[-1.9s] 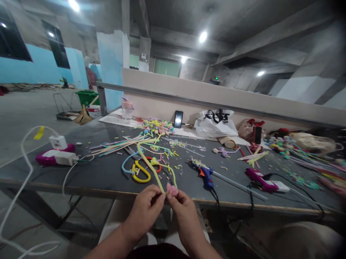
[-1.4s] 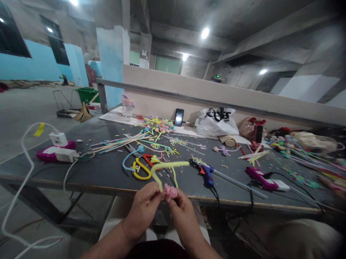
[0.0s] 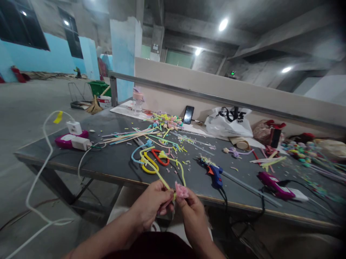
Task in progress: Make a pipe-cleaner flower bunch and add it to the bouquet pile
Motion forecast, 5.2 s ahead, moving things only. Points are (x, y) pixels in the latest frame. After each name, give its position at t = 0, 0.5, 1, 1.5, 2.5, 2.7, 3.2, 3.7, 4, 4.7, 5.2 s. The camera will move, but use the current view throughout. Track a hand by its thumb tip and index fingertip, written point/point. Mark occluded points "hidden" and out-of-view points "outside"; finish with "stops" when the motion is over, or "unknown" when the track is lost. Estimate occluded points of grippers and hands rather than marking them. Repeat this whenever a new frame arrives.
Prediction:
pink pipe-cleaner flower with yellow-green stem: (177, 191) (178, 190) (176, 188) (182, 187) (176, 187) (177, 189) (184, 210) (178, 216) (176, 206) (177, 197) (175, 203)
right hand: (176, 195)/(175, 189) (177, 195)/(176, 189) (178, 189)/(173, 189) (179, 196)/(178, 194) (187, 199)/(180, 201) (192, 200)/(185, 202) (182, 214)/(186, 219) (181, 211)/(181, 219) (185, 206)/(180, 209) (187, 203)/(179, 203) (185, 205)/(178, 205)

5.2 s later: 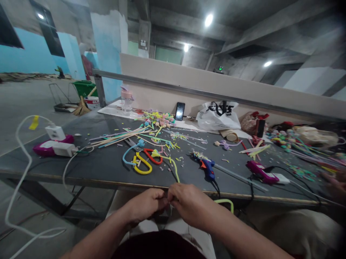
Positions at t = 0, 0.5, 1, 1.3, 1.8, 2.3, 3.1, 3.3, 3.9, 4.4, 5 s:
pink pipe-cleaner flower with yellow-green stem: (168, 201) (174, 210) (167, 186) (168, 189) (176, 216) (174, 215) (177, 204) (176, 204) (175, 197) (174, 198) (173, 189)
left hand: (173, 198)/(165, 208) (176, 212)/(165, 220) (162, 187)/(158, 200) (163, 191)/(162, 200) (161, 221)/(172, 224) (171, 215)/(160, 230) (169, 204)/(167, 215) (170, 206)/(167, 215) (169, 196)/(169, 204) (170, 196)/(167, 206) (171, 199)/(172, 190)
right hand: (179, 202)/(172, 203) (176, 200)/(171, 203) (165, 192)/(167, 198) (170, 200)/(172, 213) (181, 211)/(182, 215) (167, 216)/(170, 216) (182, 214)/(174, 201) (180, 207)/(175, 205) (177, 200)/(180, 200) (179, 201)/(181, 204) (176, 190)/(181, 190)

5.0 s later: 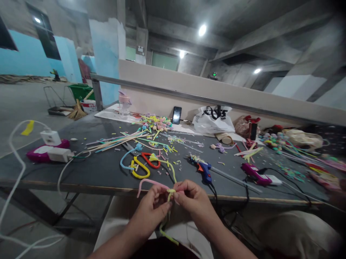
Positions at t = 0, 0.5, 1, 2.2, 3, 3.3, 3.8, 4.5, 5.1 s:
pink pipe-cleaner flower with yellow-green stem: (171, 193) (164, 198) (161, 205) (153, 215) (163, 198) (165, 198) (161, 214) (148, 218) (158, 203)
left hand: (170, 204)/(170, 194) (159, 204)/(158, 213) (161, 205)/(158, 212) (155, 218)/(147, 219) (149, 217)/(160, 217) (159, 212)/(171, 203) (157, 209)/(156, 216) (149, 221)/(148, 222) (150, 217)/(157, 214)
right hand: (174, 194)/(179, 194) (173, 201)/(169, 206) (168, 208)/(165, 206) (160, 216)/(155, 220) (165, 200)/(164, 202) (172, 208)/(168, 207) (162, 217)/(161, 219) (159, 219)/(152, 221) (163, 204)/(160, 206)

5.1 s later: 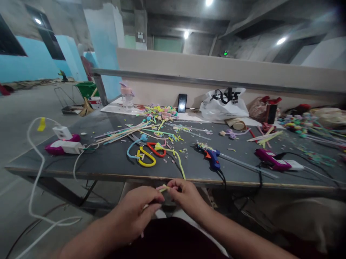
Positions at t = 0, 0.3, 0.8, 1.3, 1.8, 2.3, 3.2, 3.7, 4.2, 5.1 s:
pink pipe-cleaner flower with yellow-green stem: (164, 189) (169, 187) (163, 187) (170, 189) (165, 208) (159, 199) (155, 197) (151, 195) stops
left hand: (156, 201)/(162, 198) (146, 213)/(156, 201) (143, 234)/(149, 235) (150, 200)/(162, 195) (162, 206)/(165, 207) (158, 201)/(156, 204) (151, 194)/(149, 199) (153, 197)/(149, 200) (151, 197)/(149, 199) (155, 201)/(153, 204)
right hand: (169, 189)/(167, 191) (173, 187)/(172, 190) (168, 187)/(169, 191) (174, 191)/(173, 194) (171, 210)/(174, 211) (163, 207)/(162, 206) (162, 189)/(159, 205) (160, 203)/(159, 207) (158, 197)/(156, 208) (162, 209)/(161, 210)

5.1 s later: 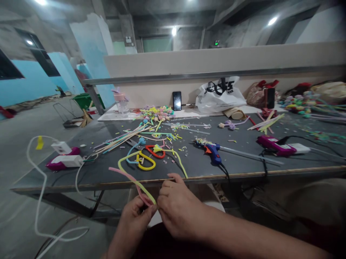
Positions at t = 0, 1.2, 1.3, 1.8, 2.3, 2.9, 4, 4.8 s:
pink pipe-cleaner flower with yellow-green stem: (153, 201) (153, 201) (152, 198) (159, 212) (155, 202) (157, 203) (158, 200) (165, 209)
left hand: (156, 204)/(155, 208) (158, 204)/(156, 208) (158, 202)/(155, 207) (156, 208)/(154, 211) (160, 205)/(156, 210) (151, 196)/(152, 202) (162, 201)/(158, 196) (164, 206)/(162, 207)
right hand: (163, 212)/(163, 213) (163, 213)/(164, 213) (162, 213)/(162, 211) (162, 210)/(162, 218) (165, 212)/(163, 214) (160, 208)/(164, 214) (161, 204)/(166, 209) (168, 211)/(166, 217)

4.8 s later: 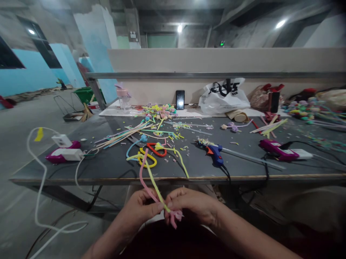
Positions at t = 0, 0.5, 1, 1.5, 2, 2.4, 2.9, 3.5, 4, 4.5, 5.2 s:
pink pipe-cleaner flower with yellow-green stem: (166, 208) (158, 202) (160, 207) (156, 204) (157, 203) (157, 206) (155, 198) (182, 216) (179, 170) (161, 173) (169, 171)
left hand: (166, 205)/(164, 205) (161, 204)/(155, 210) unknown
right hand: (169, 210)/(167, 216) (167, 210)/(166, 214) (160, 202)/(165, 218) (163, 211)/(164, 217) (160, 202)/(162, 214) (162, 212)/(164, 214) (164, 199)/(163, 204) (177, 195)/(176, 211) (174, 179)/(170, 178) (168, 185)/(167, 188) (167, 180)/(169, 182)

